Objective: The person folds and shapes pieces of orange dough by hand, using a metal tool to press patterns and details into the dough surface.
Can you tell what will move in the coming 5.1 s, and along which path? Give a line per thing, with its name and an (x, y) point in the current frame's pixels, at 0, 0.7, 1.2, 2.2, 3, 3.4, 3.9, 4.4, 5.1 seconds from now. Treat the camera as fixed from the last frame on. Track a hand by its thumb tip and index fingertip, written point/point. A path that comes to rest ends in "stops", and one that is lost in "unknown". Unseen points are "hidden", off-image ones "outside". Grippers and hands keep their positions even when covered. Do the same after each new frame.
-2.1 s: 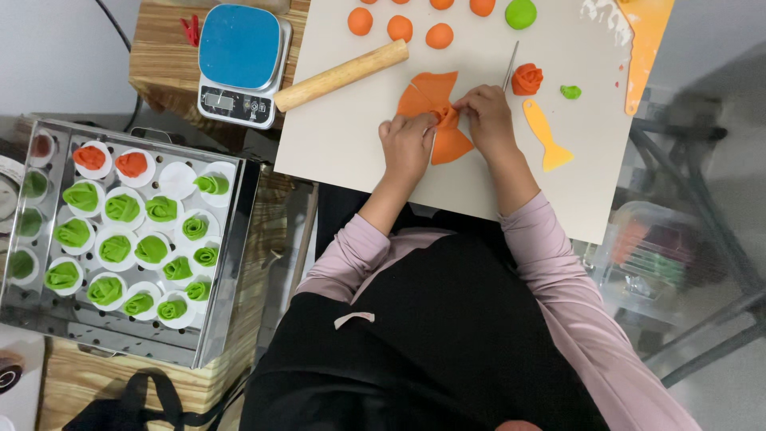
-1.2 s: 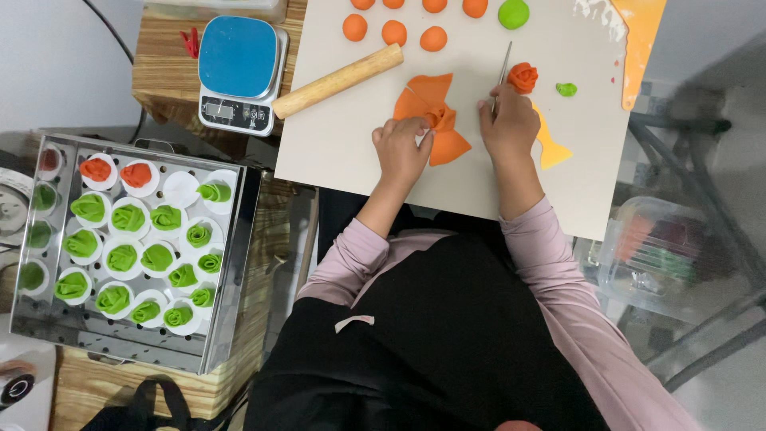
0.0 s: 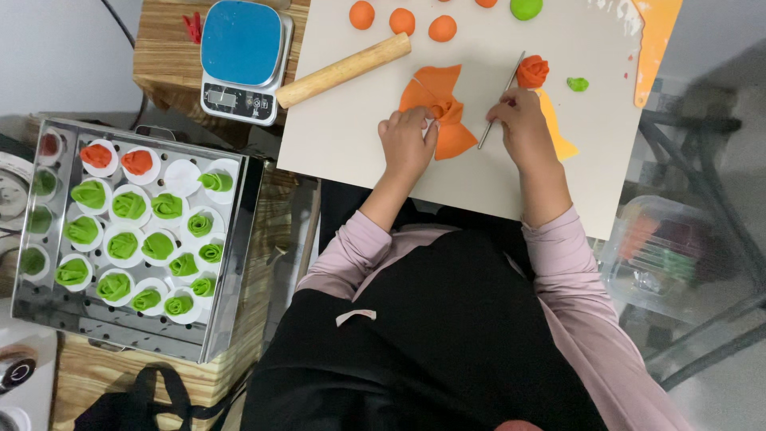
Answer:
thin metal stick tool: (502, 101) (492, 125) (491, 141) (486, 149) (523, 137) (559, 133) (542, 117) (521, 99) (506, 109)
left hand: (434, 127)/(431, 122) (436, 128)/(431, 122) (435, 127)/(430, 124) (434, 128)/(430, 126) (433, 127)/(428, 126) (435, 129)/(429, 128) (439, 150)/(434, 137) (445, 154)/(435, 135) (449, 157)/(436, 129)
right hand: (503, 114)/(489, 115) (471, 137)/(479, 137) (444, 163)/(465, 150) (449, 155)/(462, 154) (512, 158)/(502, 131) (566, 140)/(570, 115) (535, 116)/(537, 105) (505, 101)/(510, 95) (484, 116)/(494, 110)

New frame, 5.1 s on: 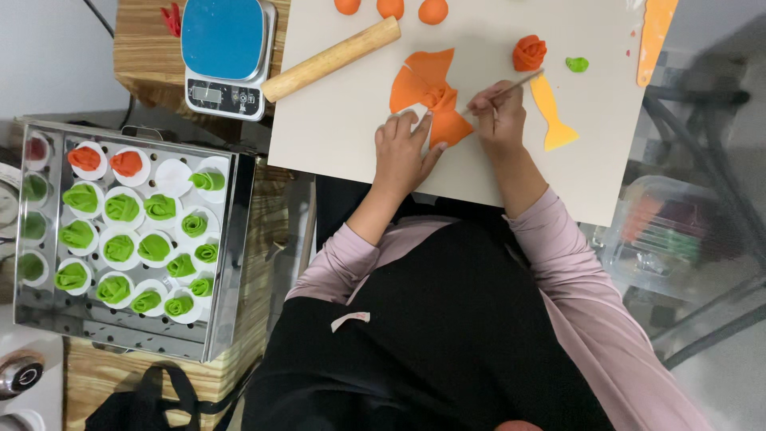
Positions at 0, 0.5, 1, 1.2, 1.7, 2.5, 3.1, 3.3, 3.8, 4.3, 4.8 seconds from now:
thin metal stick tool: (503, 92) (512, 68) (517, 90) (507, 89) (500, 94) (499, 94) (494, 96) (491, 97) (495, 97) (492, 101) (484, 106)
right hand: (479, 101)/(490, 94) (501, 95)/(489, 84) (506, 89)/(495, 96) (493, 90)/(488, 94) (488, 94)/(483, 95) (472, 96)/(478, 96) (471, 98)/(470, 99) (470, 97)/(470, 99) (472, 99)/(471, 102) (471, 104)/(467, 107) (463, 106)/(460, 109)

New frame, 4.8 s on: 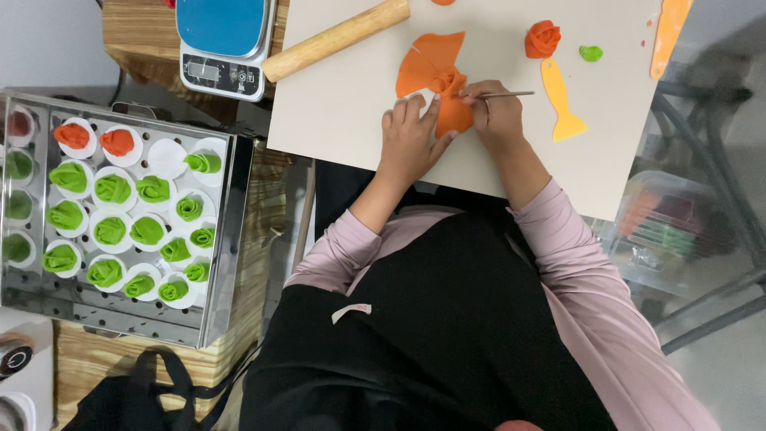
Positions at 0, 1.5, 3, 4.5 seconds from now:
thin metal stick tool: (493, 95) (479, 111) (473, 115) (491, 100)
right hand: (472, 95)/(468, 97) (453, 108)/(460, 110) (451, 113)/(453, 110) (464, 98)/(470, 100)

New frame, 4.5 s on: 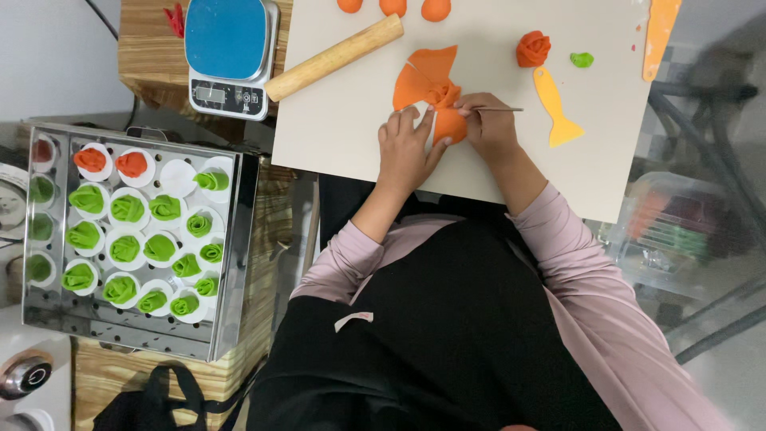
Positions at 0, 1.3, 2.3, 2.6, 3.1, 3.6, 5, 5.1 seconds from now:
thin metal stick tool: (485, 109) (500, 94) stops
left hand: (449, 140)/(432, 111) (449, 140)/(431, 111) (451, 142)/(431, 112) (451, 144)/(433, 114) (455, 147)/(437, 114) (455, 150)/(443, 116) stops
right hand: (458, 108)/(464, 110) (474, 93)/(480, 96) (473, 95)/(479, 97) stops

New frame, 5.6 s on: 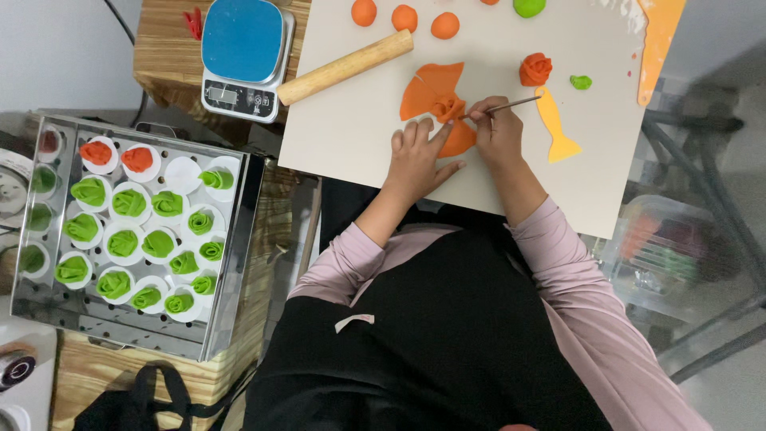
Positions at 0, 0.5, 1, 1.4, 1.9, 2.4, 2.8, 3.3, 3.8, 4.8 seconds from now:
thin metal stick tool: (499, 108) (501, 107) (509, 107) (513, 106) (514, 105) (514, 105) (514, 107) (518, 108) stops
left hand: (461, 166)/(451, 125) (461, 170)/(453, 125) (463, 173)/(454, 121) (466, 174)/(458, 123) (470, 173)/(460, 123) (472, 176)/(459, 124) (472, 177)/(461, 121) (472, 176)/(455, 128) (470, 171)/(450, 127) (468, 161)/(439, 124)
right hand: (475, 108)/(481, 113) (477, 107)/(482, 112) (482, 106)/(488, 109) (485, 106)/(492, 109) (487, 105)/(494, 107) (486, 105)/(494, 107) (485, 105)/(492, 107) (489, 107)/(496, 108) stops

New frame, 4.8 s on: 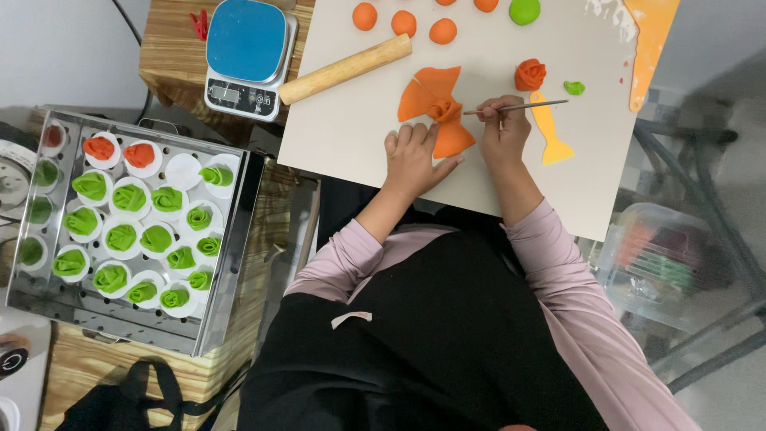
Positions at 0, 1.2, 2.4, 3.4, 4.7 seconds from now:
thin metal stick tool: (516, 107) (515, 107) (499, 72) (479, 53) (474, 49)
left hand: (463, 160)/(436, 125) (461, 157)/(435, 120) (457, 146)/(431, 114) (418, 91)/(409, 72) (419, 75)/(420, 59)
right hand: (486, 105)/(493, 107) (486, 107)/(493, 108) (475, 77)/(478, 80) (495, 75)/(488, 62) (470, 67)/(459, 73)

